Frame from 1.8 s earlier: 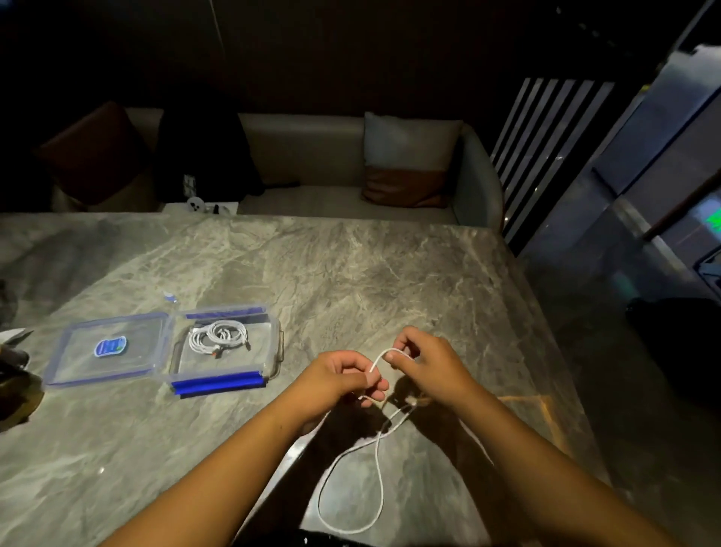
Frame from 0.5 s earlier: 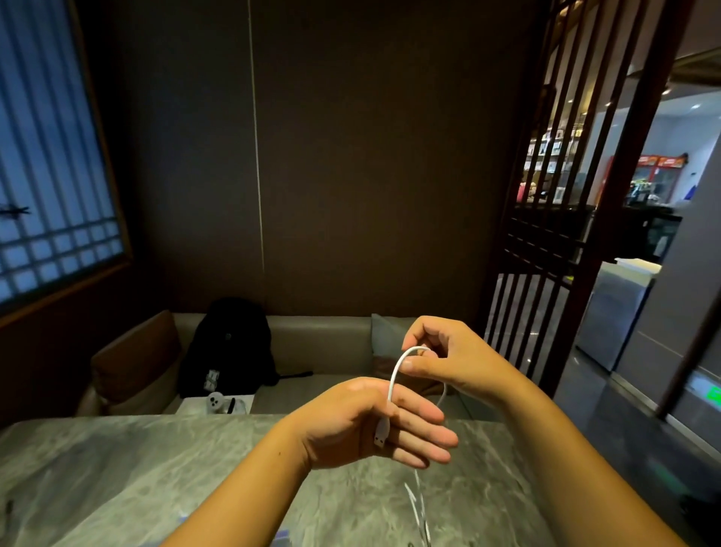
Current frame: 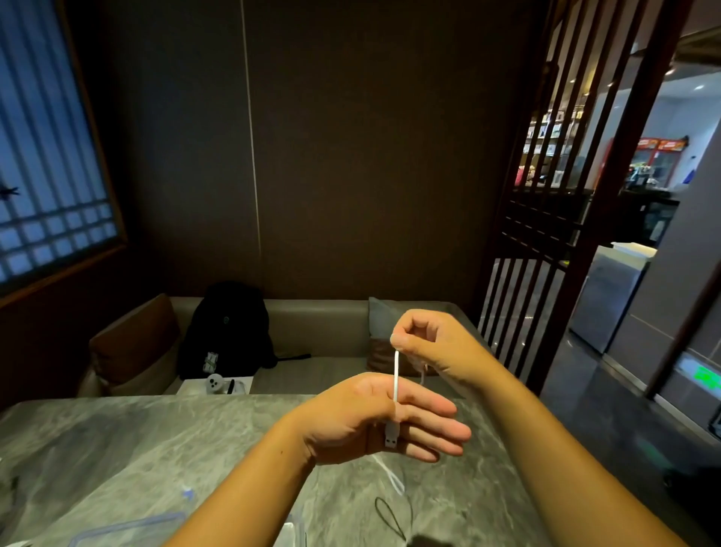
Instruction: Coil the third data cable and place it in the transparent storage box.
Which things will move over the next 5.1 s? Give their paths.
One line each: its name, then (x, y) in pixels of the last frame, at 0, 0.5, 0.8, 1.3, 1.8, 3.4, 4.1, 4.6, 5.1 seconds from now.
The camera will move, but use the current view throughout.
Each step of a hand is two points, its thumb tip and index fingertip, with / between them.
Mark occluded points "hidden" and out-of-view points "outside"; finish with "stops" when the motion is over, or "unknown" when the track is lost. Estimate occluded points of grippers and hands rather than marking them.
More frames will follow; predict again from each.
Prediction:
white data cable: (395, 389) (372, 399) (363, 442) (380, 456) (418, 433) (384, 432) (374, 447) (397, 461) (426, 464)
left hand: (419, 410)/(455, 405) (398, 408)/(429, 376) (374, 419)/(400, 377) (367, 439)/(397, 406) (401, 481)/(437, 452) (405, 436)/(424, 405) (387, 436)/(401, 413) (410, 457)/(431, 443) (445, 481)/(473, 481)
right hand: (387, 338)/(395, 344) (370, 433)/(370, 451) (372, 472)/(370, 514) (432, 462)/(447, 473) (434, 386)/(438, 391) (384, 452)/(376, 479) (410, 454)/(413, 470) (432, 425)/(431, 434) (417, 408)/(423, 410)

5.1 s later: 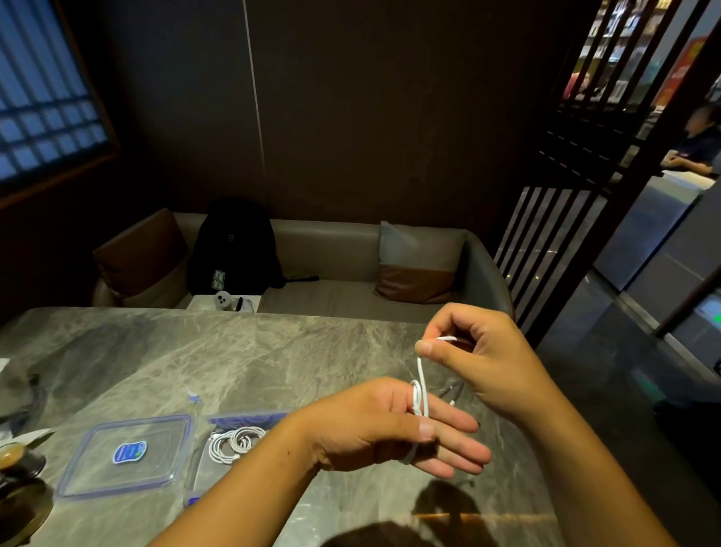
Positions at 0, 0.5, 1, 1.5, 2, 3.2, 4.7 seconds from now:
white data cable: (420, 404) (423, 412) (383, 405) (330, 379) (312, 381) (356, 427) (328, 356)
left hand: (439, 424)/(472, 425) (452, 419)/(487, 436) (403, 402)/(448, 403) (339, 361)/(383, 342) (322, 350)/(351, 334) (376, 417)/(409, 410) (340, 335)/(368, 318)
right hand: (415, 343)/(423, 346) (422, 342)/(439, 347) (381, 337)/(400, 363) (342, 408)/(336, 422) (313, 463)/(298, 459) (379, 322)/(372, 345) (340, 388)/(332, 417)

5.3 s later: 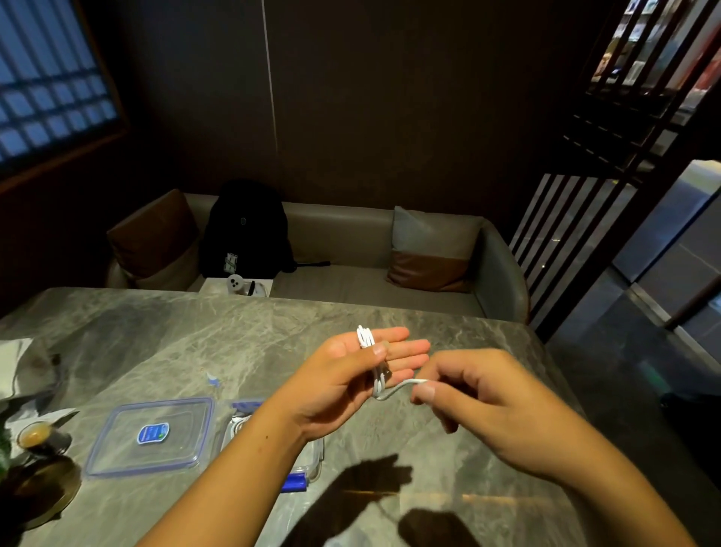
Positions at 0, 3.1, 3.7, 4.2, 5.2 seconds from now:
white data cable: (374, 367) (399, 393) (408, 395) (411, 401) (415, 396)
left hand: (388, 346)/(407, 332) (386, 353)/(420, 371) (401, 370)/(418, 370) (399, 374)/(414, 379) (394, 382)/(398, 393)

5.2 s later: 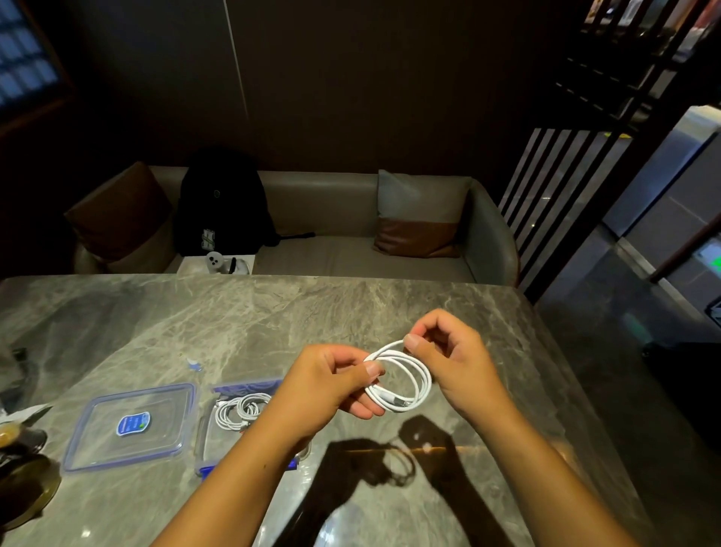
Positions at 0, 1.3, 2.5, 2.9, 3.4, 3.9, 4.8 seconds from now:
white data cable: (398, 378) (393, 368) (391, 369) (391, 363) (380, 359) (377, 359) (265, 408)
left hand: (374, 364)/(380, 375) (376, 361)/(385, 365) (372, 356)/(374, 367) (374, 356)/(375, 362) (368, 354)/(366, 359) (360, 352)/(365, 346) (246, 404)/(244, 403)
right hand: (406, 338)/(408, 341) (396, 372)/(394, 343) (412, 349)/(404, 349) (411, 342)/(405, 342) (394, 348)/(389, 338) (395, 354)/(389, 345) (280, 405)/(280, 408)

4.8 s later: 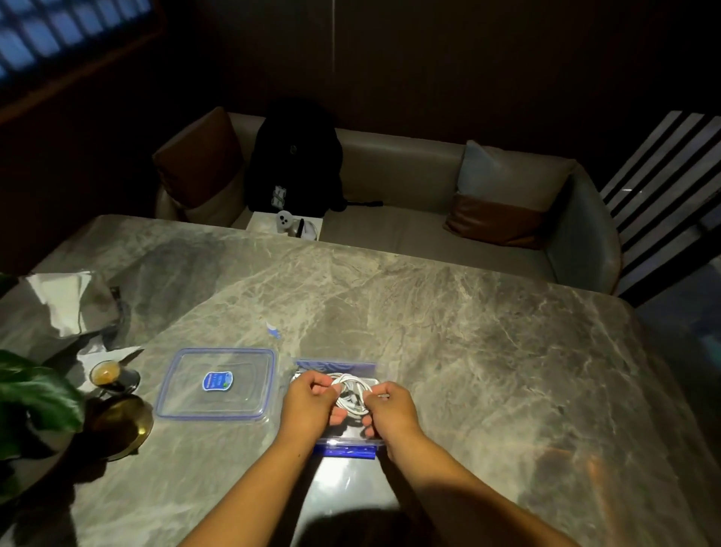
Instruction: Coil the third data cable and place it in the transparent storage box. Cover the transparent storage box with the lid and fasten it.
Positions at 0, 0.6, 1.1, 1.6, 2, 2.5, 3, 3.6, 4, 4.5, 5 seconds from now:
left hand: (335, 388)/(333, 386) (332, 377)/(334, 380) (335, 380)/(330, 399) (339, 384)/(329, 390) (336, 382)/(325, 390) (338, 381)/(331, 387) (339, 386)/(337, 385) (373, 425)/(359, 391) (319, 428)/(316, 390) (224, 413)/(223, 385) (197, 388)/(196, 366)
right hand: (368, 394)/(367, 396) (361, 389)/(362, 388) (365, 390)/(364, 386) (362, 390)/(367, 380) (359, 391)/(363, 385) (357, 402)/(360, 392) (357, 395)/(366, 374) (390, 425)/(400, 387) (348, 439)/(355, 401) (263, 413)/(281, 383) (230, 399)/(258, 372)

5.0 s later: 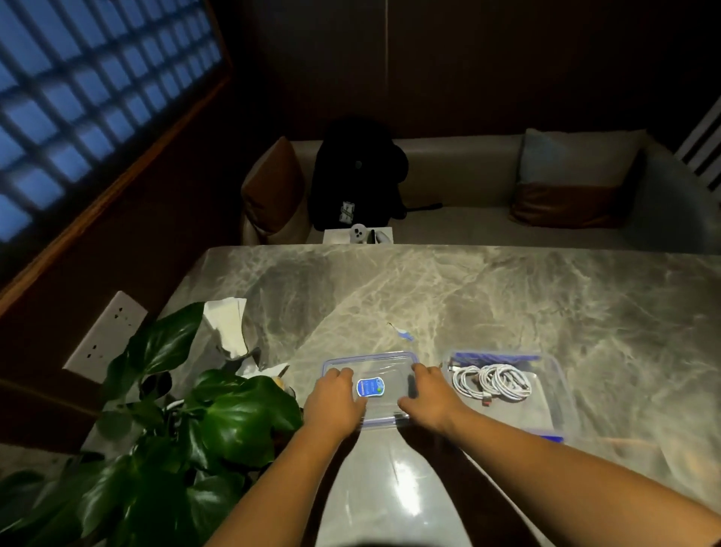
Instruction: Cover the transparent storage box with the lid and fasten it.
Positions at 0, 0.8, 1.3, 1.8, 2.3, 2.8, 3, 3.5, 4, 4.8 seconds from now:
clear lid with blue rim and label: (371, 388) (371, 385) (380, 364) (456, 373) (502, 392) (499, 390) (498, 389) (498, 390) (496, 390) (505, 392)
left hand: (365, 394)/(353, 374) (357, 372)/(321, 359) (356, 352)/(331, 357) (417, 368)/(398, 353) (462, 383)/(445, 369) (459, 379)/(445, 371) (459, 377)/(443, 369) (460, 379)/(446, 374) (455, 379)/(442, 380) (466, 397)/(453, 406)
right hand: (403, 401)/(414, 373) (376, 368)/(403, 365) (406, 351)/(430, 344) (503, 368)/(517, 351) (564, 393)/(567, 379) (559, 387)/(559, 372) (559, 386)/(560, 372) (559, 385)/(561, 373) (558, 385)/(561, 373) (566, 390)/(573, 394)

